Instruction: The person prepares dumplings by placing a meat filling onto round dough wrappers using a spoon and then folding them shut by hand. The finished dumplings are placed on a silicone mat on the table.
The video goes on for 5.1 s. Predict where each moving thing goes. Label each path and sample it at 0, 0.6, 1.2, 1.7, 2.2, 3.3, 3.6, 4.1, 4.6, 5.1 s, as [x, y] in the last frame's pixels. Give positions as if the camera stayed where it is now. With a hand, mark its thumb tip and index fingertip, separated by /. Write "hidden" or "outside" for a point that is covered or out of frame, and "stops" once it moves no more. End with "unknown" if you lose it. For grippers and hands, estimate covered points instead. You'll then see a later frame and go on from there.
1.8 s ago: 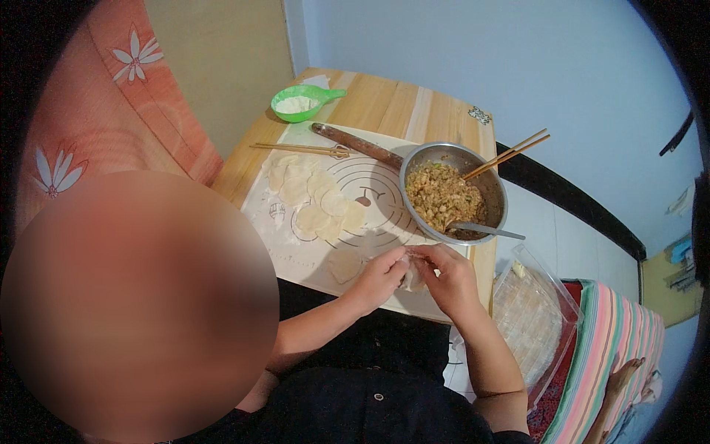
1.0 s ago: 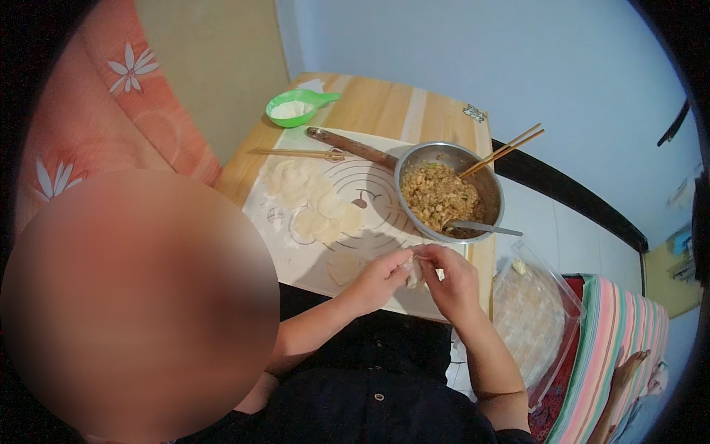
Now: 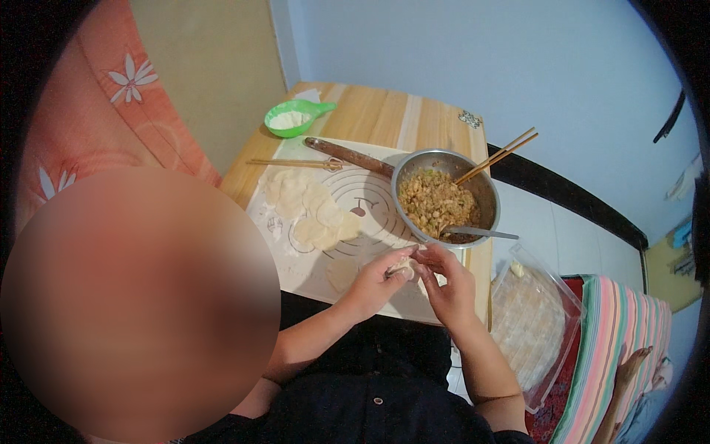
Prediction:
pleated dumpling: [406, 268] [405, 266] [406, 270] [406, 268] [405, 260] [409, 277] [411, 280] [422, 281] [511, 285] [514, 284]
left hand: [410, 273]/[414, 252] [410, 272]/[414, 251] [409, 275]/[415, 258] [409, 270]/[416, 256] [381, 241]/[410, 235] [390, 248]/[419, 253] [407, 257]/[415, 258] [382, 262]/[377, 243] [375, 257]/[373, 246] [380, 264]/[377, 248]
right hand: [419, 267]/[426, 248] [417, 266]/[426, 243] [417, 271]/[426, 245] [419, 270]/[427, 248] [402, 282]/[415, 268] [412, 293]/[417, 255] [418, 294]/[415, 267] [424, 291]/[426, 273] [508, 290]/[511, 282] [507, 279]/[503, 268]

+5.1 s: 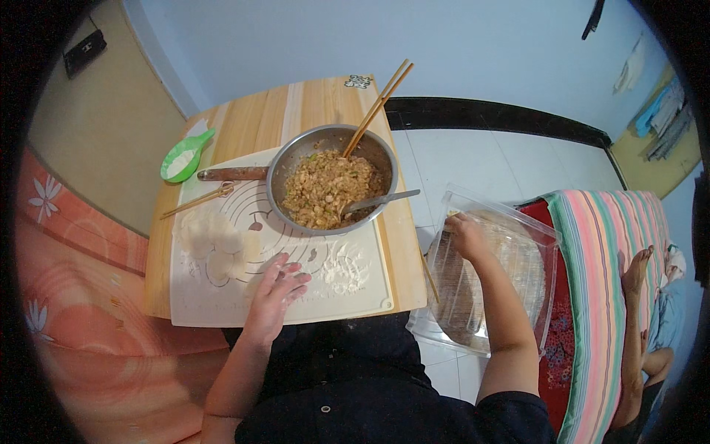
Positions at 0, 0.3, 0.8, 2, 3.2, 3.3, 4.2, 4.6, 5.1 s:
pleated dumpling: [463, 235] [465, 233] [469, 230] [440, 238] stops
round dough wrapper: hidden hidden hidden [254, 243] [295, 290] [289, 289] [263, 289] [246, 292] [245, 285]
round dough wrapper: hidden hidden hidden [279, 254] [317, 292] [312, 290] [310, 264] [298, 267] [279, 283]
left hand: [288, 274]/[287, 257] [290, 278]/[290, 259] [231, 248]/[239, 228] [250, 226]/[255, 222] [290, 295]/[292, 283] [288, 288]/[289, 274] [261, 287]/[268, 278] [241, 279]/[250, 271] [236, 271]/[247, 263]
right hand: [455, 231]/[447, 221] [456, 233]/[449, 220] [470, 236]/[467, 218] [332, 275]/[329, 260] [310, 285]/[300, 264] [302, 286]/[296, 262] [312, 261]/[306, 241] [297, 261]/[294, 244] [265, 287]/[262, 275]

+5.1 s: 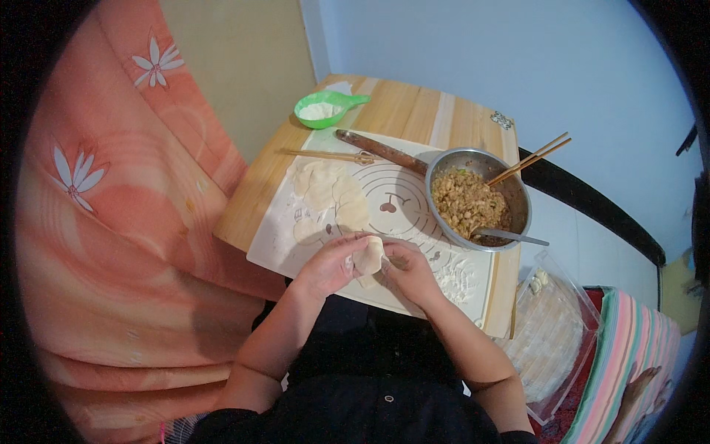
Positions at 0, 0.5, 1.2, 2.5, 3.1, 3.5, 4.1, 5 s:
round dough wrapper: [369, 255] [374, 267] [376, 251] [410, 204] stops
round dough wrapper: [387, 266] hidden hidden [389, 257] [407, 255] [415, 256] [416, 269] [417, 270]
left hand: [361, 239]/[375, 236] [372, 259]/[378, 256] [375, 251]/[380, 245] [377, 239]/[371, 233] [398, 245]/[399, 238] [405, 259]/[412, 249] [371, 243]/[369, 223] [347, 218]/[343, 212]
right hand: [380, 265]/[380, 253] [395, 260]/[386, 254] [383, 261]/[387, 249] [418, 256]/[415, 245] [413, 243]/[406, 242] [425, 245]/[421, 238] [430, 276]/[437, 248] [437, 279]/[440, 260]

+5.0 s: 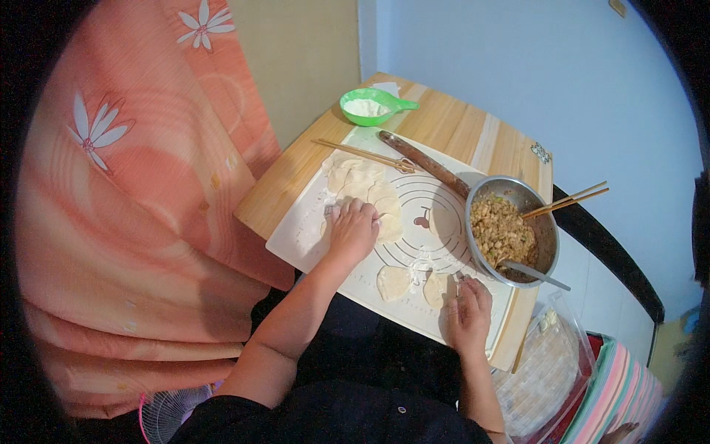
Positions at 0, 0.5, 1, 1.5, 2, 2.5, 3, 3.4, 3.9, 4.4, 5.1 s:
round dough wrapper: [361, 224] [374, 258] stops
round dough wrapper: hidden hidden [380, 203] [404, 246] stops
round dough wrapper: [388, 228] [388, 228] [388, 228] [400, 217] [408, 208] [400, 205] stops
round dough wrapper: hidden hidden hidden hidden hidden [381, 185] [411, 190] [437, 201] stops
round dough wrapper: hidden hidden hidden hidden hidden hidden hidden hidden [356, 201] [367, 227] [367, 227]
round dough wrapper: hidden hidden hidden hidden hidden hidden hidden hidden hidden [343, 178] [321, 202]
left hand: [377, 224]/[374, 217] [381, 217]/[382, 206] [387, 213]/[388, 206] [398, 233]/[392, 211] [402, 211]/[406, 197] [397, 206]/[397, 196] [409, 177]/[409, 174] [348, 181]/[349, 174] [352, 203]/[348, 191] [353, 193]/[355, 175] [317, 196]/[320, 187]

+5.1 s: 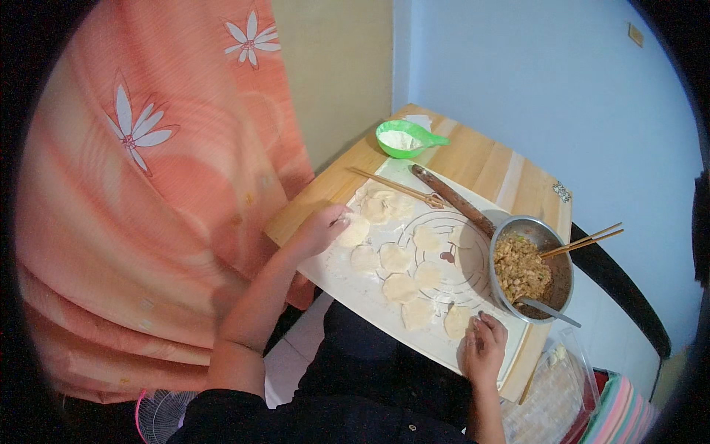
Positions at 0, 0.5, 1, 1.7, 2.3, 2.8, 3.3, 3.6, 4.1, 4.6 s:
round dough wrapper: hidden hidden hidden [375, 202] [366, 182] [432, 322] [496, 337] [508, 333] stops
wooden chopstick: [395, 183] [394, 183] [402, 170] [412, 174] stops
left hand: [348, 222]/[351, 214] [396, 196]/[402, 187] [411, 180]/[413, 178] [386, 194]/[385, 192] [360, 170]/[367, 171] [433, 316]/[431, 309] [482, 325]/[484, 315] [411, 231]/[415, 225] [376, 207]/[373, 204] [361, 213]/[358, 204]
right hand: [472, 334]/[477, 323] [473, 340]/[476, 329] [472, 337]/[477, 323] [478, 342]/[481, 327] [472, 336]/[476, 322] [459, 340]/[467, 323] [505, 338]/[510, 334] [512, 349]/[528, 334] [505, 351]/[520, 336] [504, 352]/[516, 337]

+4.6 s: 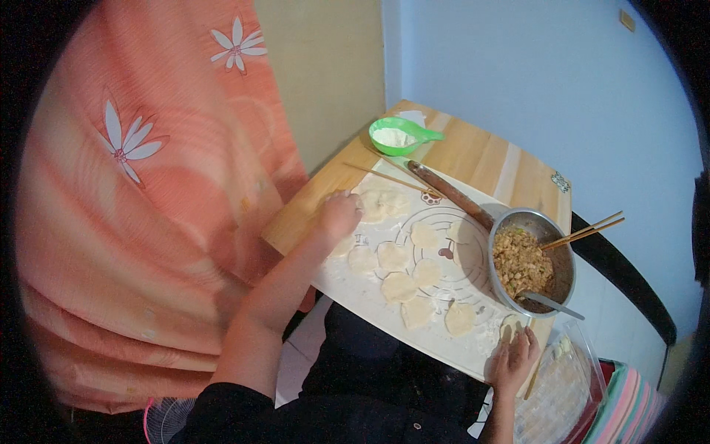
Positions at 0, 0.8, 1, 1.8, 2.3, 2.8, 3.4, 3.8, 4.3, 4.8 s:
round dough wrapper: [362, 206] [383, 202] [439, 251] [462, 282] stops
round dough wrapper: hidden hidden [394, 204] [395, 205] [389, 176] [351, 213] [344, 266] stops
round dough wrapper: hidden hidden hidden hidden [396, 204] [396, 204] [396, 204] [396, 204] [395, 205] [400, 184]
left hand: [359, 213]/[355, 203] [383, 208]/[381, 196] [434, 249]/[440, 231] [391, 206]/[395, 197] [378, 163]/[381, 168] [354, 200]/[349, 209] [384, 216]/[387, 205] [398, 216]/[399, 209] [398, 215]/[397, 209] [392, 170]/[399, 172]
right hand: [508, 348]/[519, 332] [506, 346]/[514, 338] [506, 345]/[513, 337] [505, 348]/[512, 338] [505, 349]/[512, 338] [507, 347]/[514, 337] [507, 345]/[515, 337] [495, 351]/[505, 338] [448, 347]/[453, 328] [442, 339]/[448, 319]

